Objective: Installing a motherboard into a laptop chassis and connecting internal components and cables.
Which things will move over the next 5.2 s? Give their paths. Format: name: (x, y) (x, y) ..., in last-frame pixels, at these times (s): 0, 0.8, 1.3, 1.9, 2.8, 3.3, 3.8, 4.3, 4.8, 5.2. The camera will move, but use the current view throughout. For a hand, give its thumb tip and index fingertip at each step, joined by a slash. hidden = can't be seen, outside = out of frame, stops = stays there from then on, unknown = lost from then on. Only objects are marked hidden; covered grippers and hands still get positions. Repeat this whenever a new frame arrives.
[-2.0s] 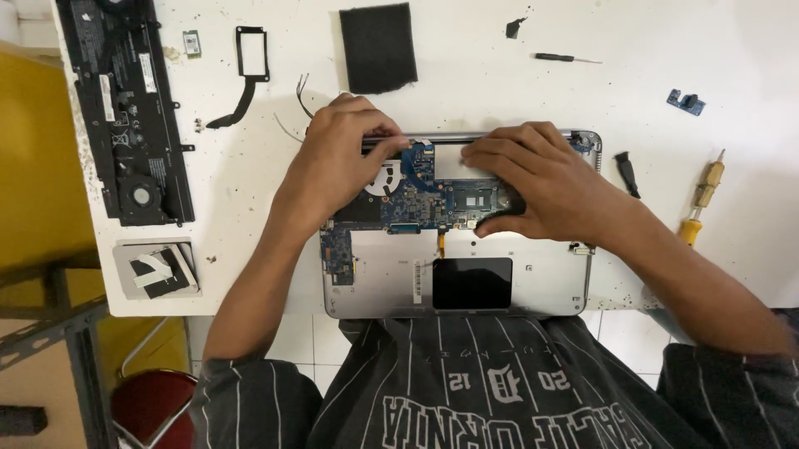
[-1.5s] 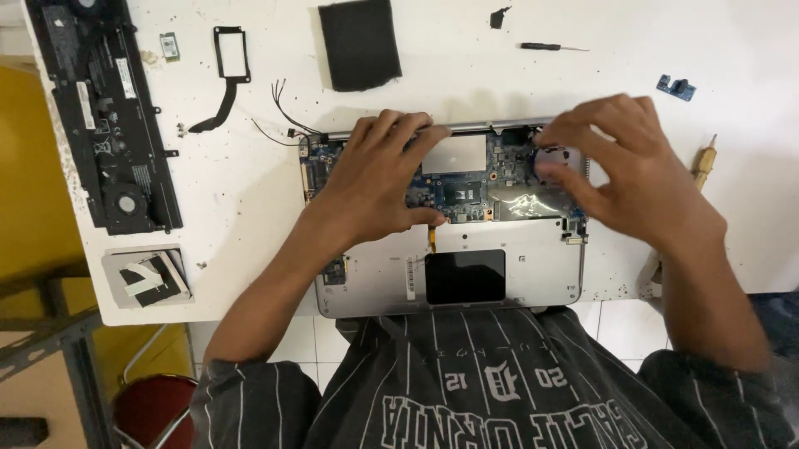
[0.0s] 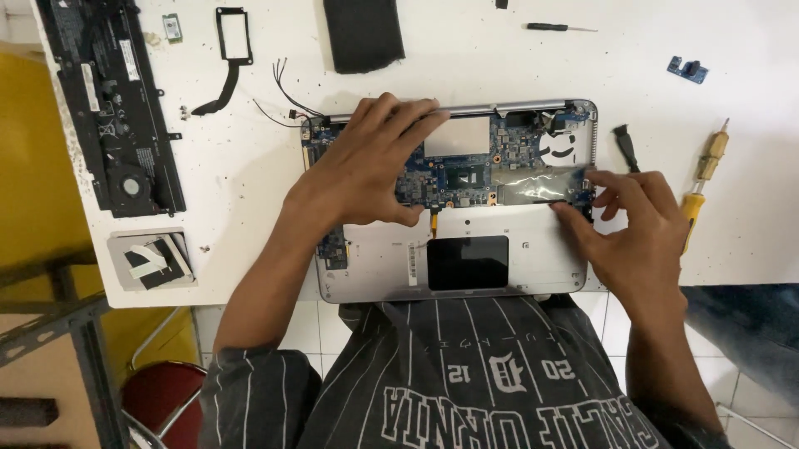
left hand: (420, 219)/(445, 117) (244, 162)/(239, 125) (278, 160)/(262, 128) (290, 175)/(272, 126) (337, 204)/(300, 126) (354, 214)/(266, 117) (394, 213)/(384, 201) (451, 218)/(448, 179) (486, 203)/(479, 158) (476, 182)/(495, 151)
right hand: (559, 204)/(588, 173) (575, 196)/(592, 189) (572, 186)/(593, 192) (579, 175)/(613, 191) (589, 186)/(595, 160) (565, 181)/(593, 161) (573, 185)/(585, 171) (548, 181)/(550, 156) (515, 119)/(512, 96) (504, 104)/(501, 107)

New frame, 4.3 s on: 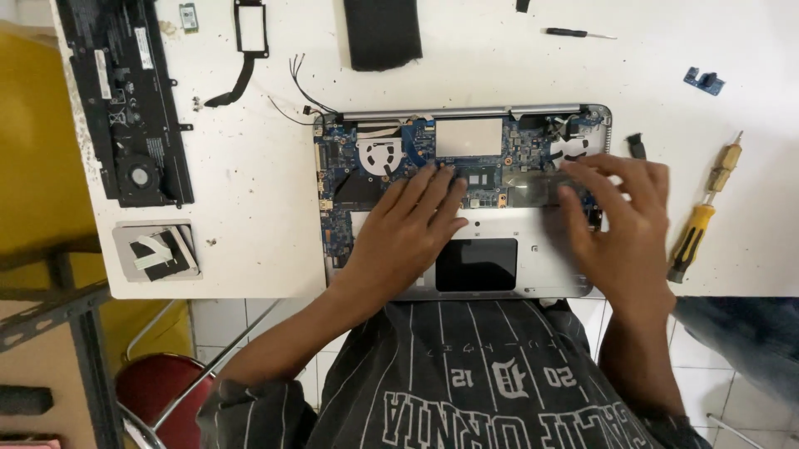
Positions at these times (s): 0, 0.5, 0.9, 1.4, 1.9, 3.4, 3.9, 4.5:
small black screwdriver: (574, 32) (574, 32) (574, 32) (574, 32) (574, 32) (448, 213) (448, 215) (427, 215)
left hand: (463, 221)/(462, 182) (498, 207)/(494, 162) (489, 186)/(510, 156) (428, 157)/(428, 140) (470, 183)/(500, 162) (386, 207)/(403, 181) (381, 215)/(402, 178) (383, 220)/(406, 185)
right hand: (562, 188)/(566, 163) (531, 125)/(530, 101) (521, 110)/(519, 112) (588, 106)/(591, 82) (583, 191)/(568, 172) (443, 224)/(447, 216) (438, 224)/(441, 219) (427, 223)/(428, 217)

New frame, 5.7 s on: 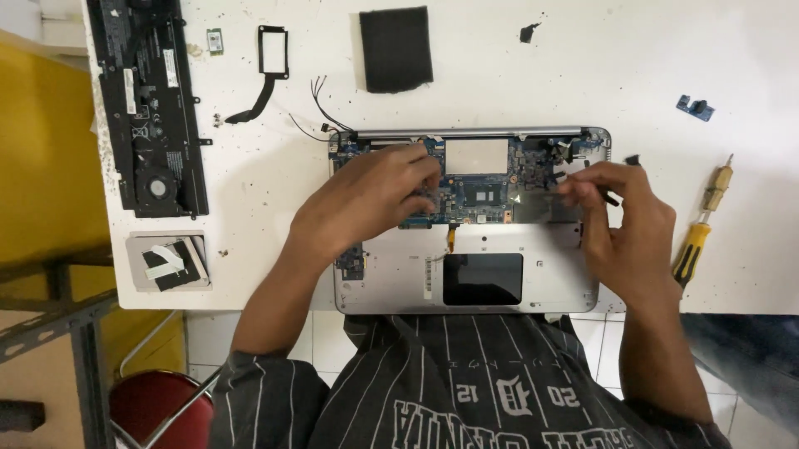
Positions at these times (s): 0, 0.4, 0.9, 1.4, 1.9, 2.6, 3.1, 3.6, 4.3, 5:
small black screwdriver: (597, 191) (631, 166) (670, 166) (648, 198) (629, 225) (639, 211) (526, 187) (413, 109) (465, 108) (448, 98)
small black brush: (633, 162) (633, 162) (633, 162) (633, 162) (633, 162) (633, 162) (633, 162) (614, 160) (584, 156) (481, 137)
left hand: (430, 208)/(426, 195) (449, 173)/(445, 159) (496, 215)/(523, 191) (552, 244)/(577, 202) (568, 249)/(608, 209) (517, 219)/(557, 199) (443, 156)/(445, 126) (398, 118)/(406, 104) (422, 110)/(449, 102) (440, 165)/(434, 174)
right hand: (583, 184)/(585, 173) (628, 166)/(616, 164) (655, 166)/(650, 154) (657, 180)/(661, 175) (624, 215)/(639, 203) (638, 195)/(650, 169) (551, 193)/(573, 187) (568, 150)/(579, 143) (597, 175)/(593, 154) (477, 143)/(480, 128)

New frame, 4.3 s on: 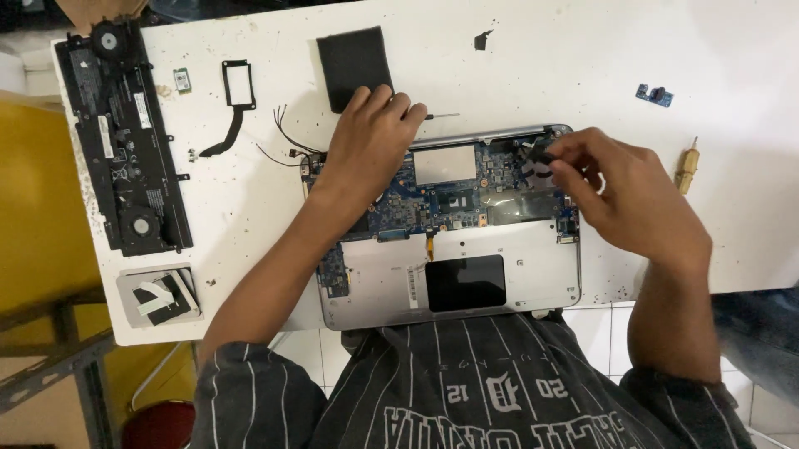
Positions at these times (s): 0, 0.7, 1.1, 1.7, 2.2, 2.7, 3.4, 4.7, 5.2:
small black screwdriver: (427, 117) (410, 111) stops
small black brush: (544, 153) (429, 146) (378, 149) (369, 235) (382, 168) (381, 163) (380, 156) hidden hidden
left hand: (385, 123)/(410, 114) (396, 180)/(395, 188) (367, 204)/(361, 166) (364, 211)/(356, 174) (367, 210)/(364, 171) (372, 211)/(373, 176) (359, 210)/(357, 198) (343, 219)/(352, 207) (348, 221)/(350, 212)
right hand: (555, 172)/(550, 152) (432, 154)/(433, 139) (394, 151)/(389, 154) (381, 252)/(384, 253) (387, 174)/(393, 169) (399, 247)/(402, 246) (385, 165)/(390, 159) (365, 223)/(356, 218) (393, 245)/(384, 241)

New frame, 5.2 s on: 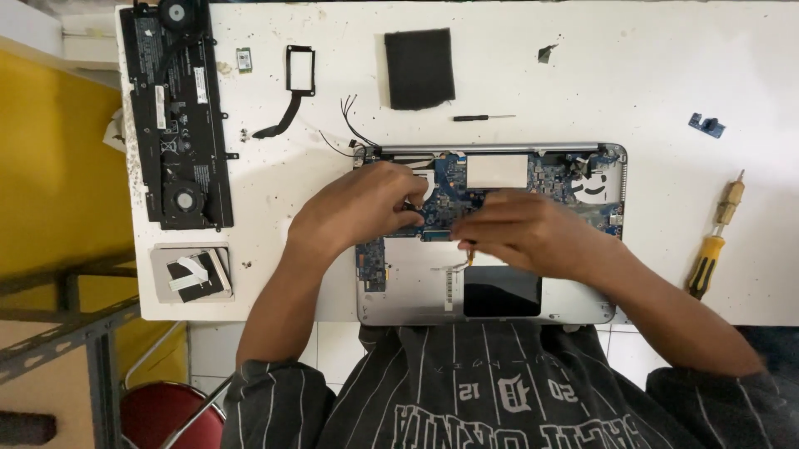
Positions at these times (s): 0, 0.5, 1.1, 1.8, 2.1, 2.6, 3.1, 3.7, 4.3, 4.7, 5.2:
blue laptop motherboard: (487, 202) (487, 203) (484, 204) (480, 207) (487, 208) (490, 205) (504, 208) (527, 215) stops
silver laptop chassis: (488, 238) (488, 238) (488, 238) (488, 238) (488, 238) (491, 239) (505, 242) (527, 247) stops
small black brush: hidden hidden hidden (466, 140) (496, 134) (513, 148) (518, 152) (478, 218) (429, 249) (432, 267) (428, 258)
left hand: (412, 220)/(414, 212) (412, 222)/(418, 210) (400, 217)/(405, 219) (352, 200)/(312, 194) (359, 201)/(320, 211) (375, 222)/(350, 219) (378, 232)/(360, 220) (405, 236)/(381, 226) (407, 235)/(382, 223) stops
right hand: (463, 248)/(451, 244) (461, 223)/(460, 215) (430, 240)/(426, 232) (467, 145)/(467, 142) (493, 134)/(492, 128) (503, 145)/(499, 138) (510, 148)/(506, 140) (468, 226)/(457, 218) (429, 263)/(423, 256) (421, 278)/(422, 269) (429, 261)/(427, 254)

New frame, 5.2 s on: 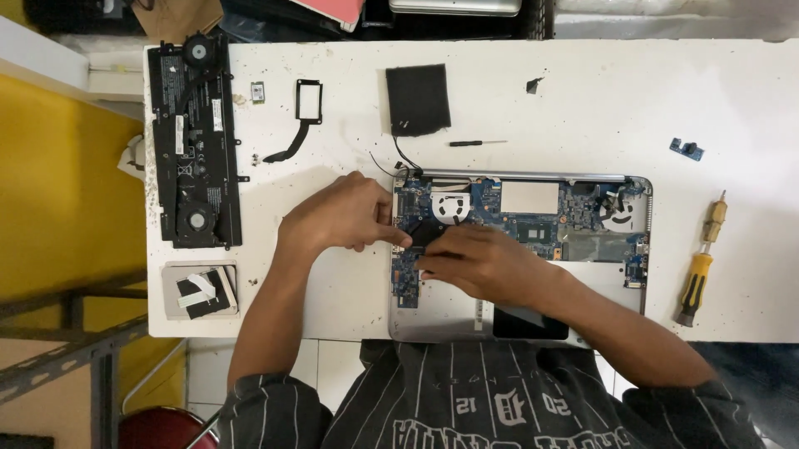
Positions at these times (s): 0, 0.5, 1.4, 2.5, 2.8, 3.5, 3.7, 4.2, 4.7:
small black brush: (424, 272) (427, 272) (402, 258) (403, 239) (404, 207) (402, 231) (414, 230) (412, 227) (402, 186)
left hand: (406, 247)/(379, 239) (404, 252)/(380, 238) (396, 257)/(377, 243) (386, 268)/(373, 254) (382, 275)/(371, 253) (387, 270)/(374, 246) stops
right hand: (425, 275)/(423, 269) (427, 284)/(422, 276) (401, 283)/(398, 276) (403, 258)/(402, 256) (403, 214)/(404, 211) (384, 243)/(383, 237) (393, 238)/(392, 229) (390, 233)/(394, 233) (404, 189)/(406, 186)

